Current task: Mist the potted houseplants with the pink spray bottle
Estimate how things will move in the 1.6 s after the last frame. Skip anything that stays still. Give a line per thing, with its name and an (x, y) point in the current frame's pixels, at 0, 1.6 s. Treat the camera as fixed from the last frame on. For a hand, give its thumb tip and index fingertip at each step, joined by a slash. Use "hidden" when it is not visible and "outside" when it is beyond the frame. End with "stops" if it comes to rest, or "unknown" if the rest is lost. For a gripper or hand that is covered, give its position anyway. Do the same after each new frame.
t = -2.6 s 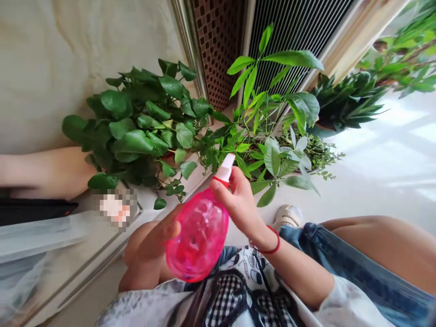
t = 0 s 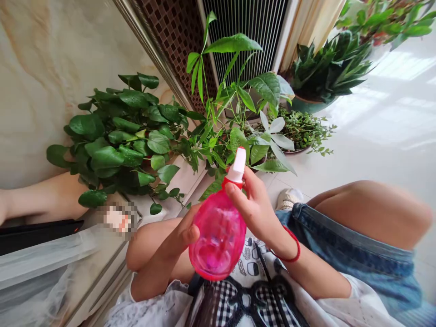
pink spray bottle: (219, 229) (280, 250)
left hand: (200, 226)/(225, 208) (293, 284)/(275, 229)
right hand: (223, 181)/(227, 183) (277, 201)/(267, 186)

